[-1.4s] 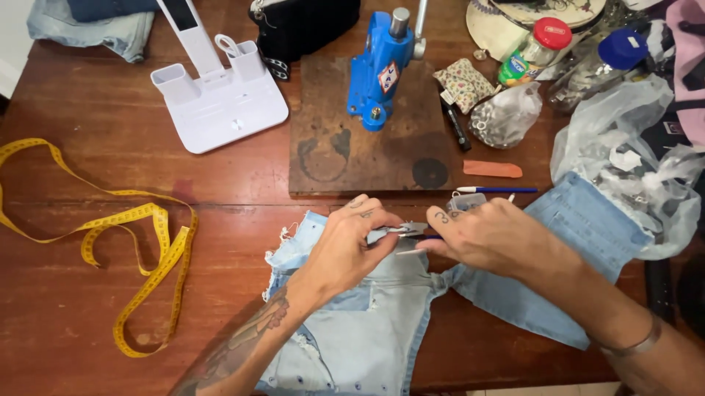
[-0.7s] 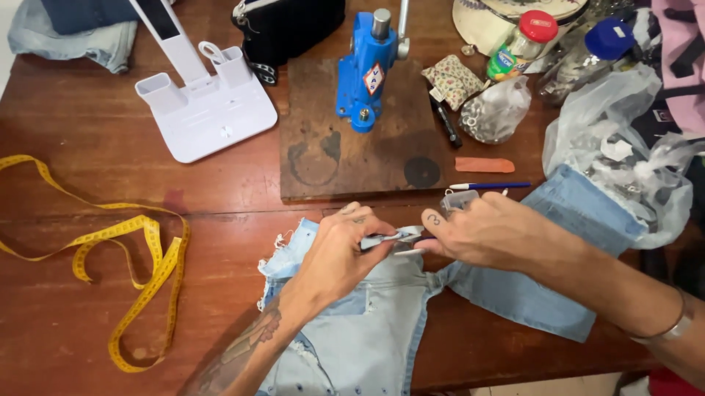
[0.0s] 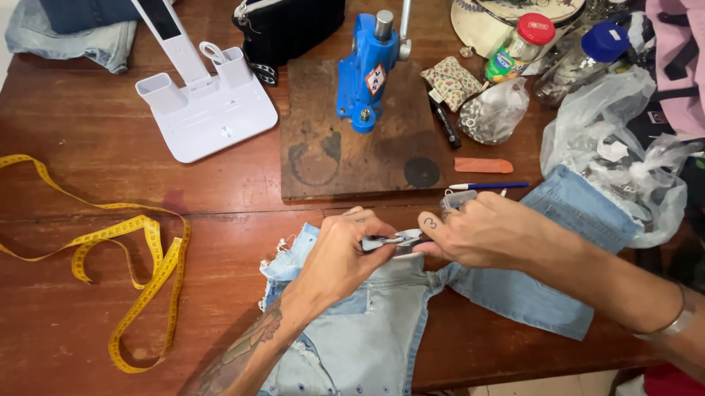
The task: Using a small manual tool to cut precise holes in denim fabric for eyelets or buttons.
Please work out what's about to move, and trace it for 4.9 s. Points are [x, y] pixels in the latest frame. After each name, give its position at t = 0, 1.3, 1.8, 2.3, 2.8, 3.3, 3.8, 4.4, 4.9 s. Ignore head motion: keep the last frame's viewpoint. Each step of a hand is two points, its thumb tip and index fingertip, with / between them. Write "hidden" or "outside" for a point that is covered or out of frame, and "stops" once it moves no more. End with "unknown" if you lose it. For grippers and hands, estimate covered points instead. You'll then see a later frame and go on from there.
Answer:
light blue denim shorts: [380, 308] [376, 304] [382, 312] [393, 305] [395, 311] [393, 309] [395, 309] [391, 307] [392, 301]
blue thread snips: [410, 240] [420, 234] [384, 222] [407, 227] [385, 223] [387, 228] [387, 224] [391, 222] [570, 195]
left hand: [392, 247]/[395, 240] [344, 242]/[320, 230] [340, 202]/[318, 210] [348, 205]/[347, 219] [343, 205]/[340, 214] [344, 205]/[340, 216] [346, 205]/[343, 218] [344, 203]/[345, 215] [367, 232]/[357, 195]
right hand: [423, 248]/[437, 226] [420, 245]/[398, 248] [378, 218]/[374, 223] [396, 223]/[400, 238] [378, 216]/[382, 235] [376, 218]/[386, 239] [378, 216]/[386, 240] [380, 213]/[385, 236] [571, 210]/[556, 218]

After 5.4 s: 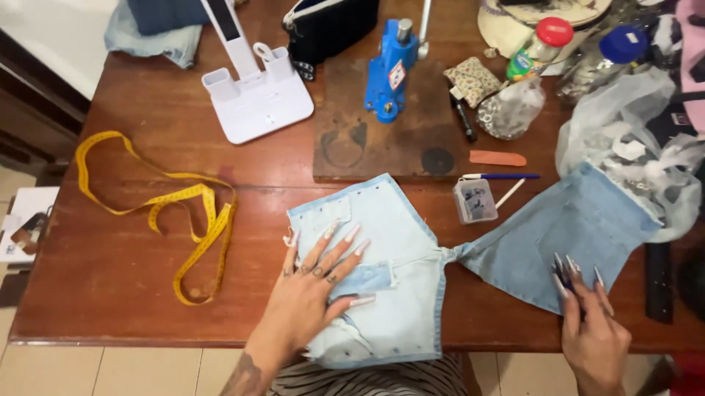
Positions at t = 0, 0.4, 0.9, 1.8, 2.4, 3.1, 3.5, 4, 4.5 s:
blue thread snips: [563, 275] [555, 245] [562, 263] stops
clear plastic box with dark pieces: [476, 201] [476, 201] [476, 201] [476, 201] [472, 199] [431, 183] [468, 192] stops
left hand: [357, 301]/[362, 250] [353, 283]/[364, 230] [358, 275]/[359, 224] [342, 250]/[335, 220] [401, 191]/[404, 175] [342, 256]/[339, 228] [355, 252]/[353, 222] [342, 259]/[342, 233] [402, 250]/[401, 213]
right hand: [570, 294]/[576, 282] [559, 256]/[563, 241] [585, 242]/[601, 224] [537, 93]/[538, 68] [450, 212]/[499, 168] [419, 216]/[440, 166] [438, 219]/[443, 195] [446, 218]/[444, 195] [418, 201]/[409, 192]

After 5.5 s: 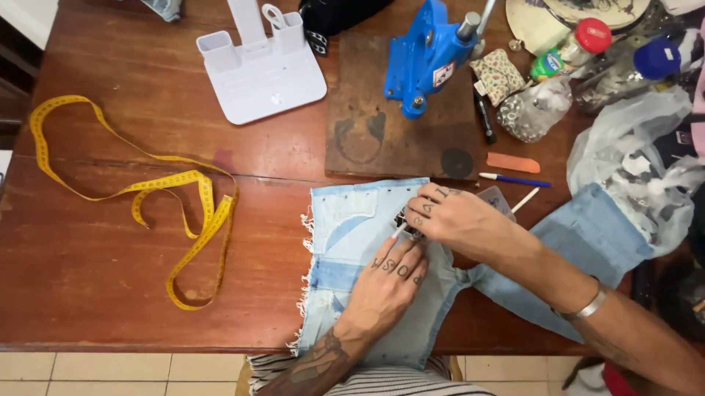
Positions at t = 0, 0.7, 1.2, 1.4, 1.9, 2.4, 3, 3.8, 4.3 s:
cylindrical brass press die: [419, 102] [419, 102] [419, 102] [419, 102] [419, 102] [419, 102] [419, 102] [419, 102] [365, 128]
left hand: [414, 270]/[427, 254] [413, 269]/[425, 250] [407, 273]/[383, 226] [410, 260]/[390, 198] [404, 255]/[399, 210] [403, 253]/[394, 207] [399, 251]/[386, 205] [356, 257]/[349, 223] [350, 270]/[353, 245]
right hand: [422, 219]/[414, 214] [445, 178]/[431, 168] [437, 243]/[428, 218] [435, 265]/[419, 234] [430, 246]/[416, 239] [416, 240]/[403, 231] [454, 165]/[457, 147] [410, 109]/[429, 95] [424, 106]/[429, 99]

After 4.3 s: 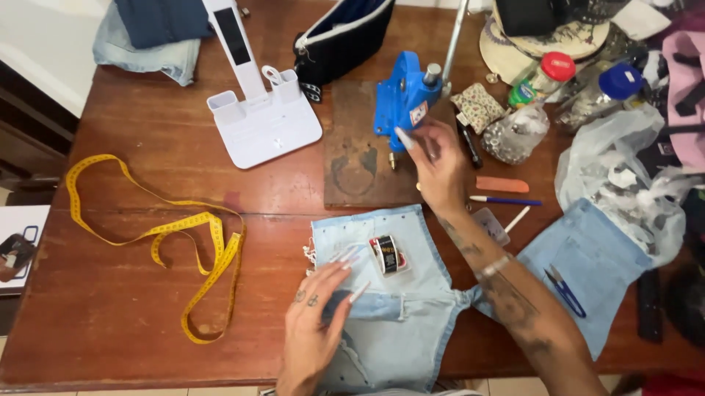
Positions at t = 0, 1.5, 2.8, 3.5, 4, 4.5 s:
left hand: [348, 294]/[349, 270] [329, 291]/[337, 278] stops
right hand: [406, 139]/[411, 133] [386, 126]/[404, 124] [388, 132]/[405, 118] [389, 132]/[404, 112] [396, 131]/[412, 128] [390, 129]/[411, 124]

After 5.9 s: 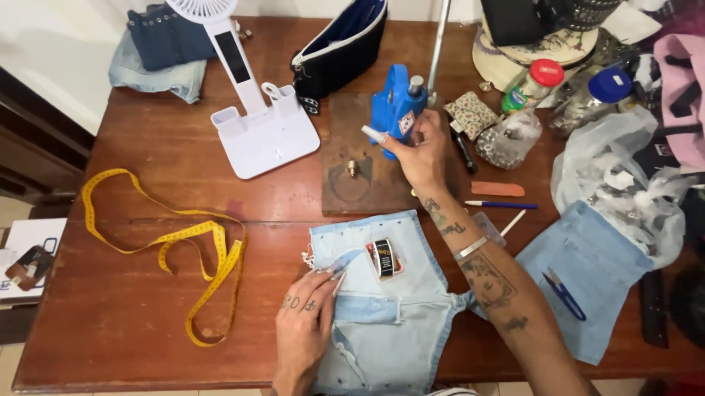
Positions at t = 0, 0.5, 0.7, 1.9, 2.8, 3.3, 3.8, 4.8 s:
light blue denim shorts: [405, 301] [405, 301] [405, 301] [405, 301] [405, 301] [405, 301] [486, 297] [437, 309]
clear plastic box with dark pieces: [489, 230] [489, 230] [489, 230] [489, 230] [475, 232] [373, 253] [509, 212] [556, 174]
clear box of dies with black label: [384, 259] [384, 259] [384, 259] [384, 259] [384, 259] [365, 263] [507, 222] [552, 180]
left hand: [332, 291]/[337, 278] [329, 291]/[336, 278] [329, 290]/[336, 278] [322, 289]/[330, 278] [378, 294]/[353, 233] [371, 284]/[346, 227] [349, 295]/[346, 249] [393, 359]/[423, 307]
right hand: [377, 134]/[411, 136] [376, 132]/[410, 138] [377, 135]/[392, 124] [414, 194]/[418, 185] [456, 249]/[468, 223] [370, 275]/[377, 251] [496, 226]/[513, 201] [541, 181]/[555, 165]

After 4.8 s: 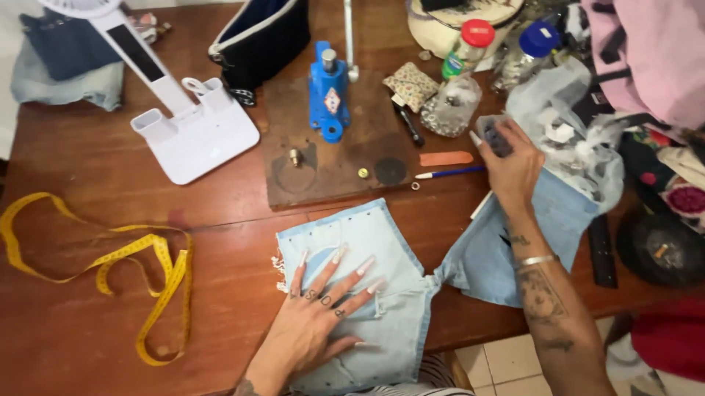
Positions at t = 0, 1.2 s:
light blue denim shorts: [388, 288] [371, 288]
clear plastic box with dark pieces: [495, 135] [480, 124]
small round brass die: [362, 173] [348, 121]
left hand: [357, 344]/[377, 288] [331, 285]/[341, 269]
right hand: [485, 145]/[495, 127] [339, 127]/[345, 108]

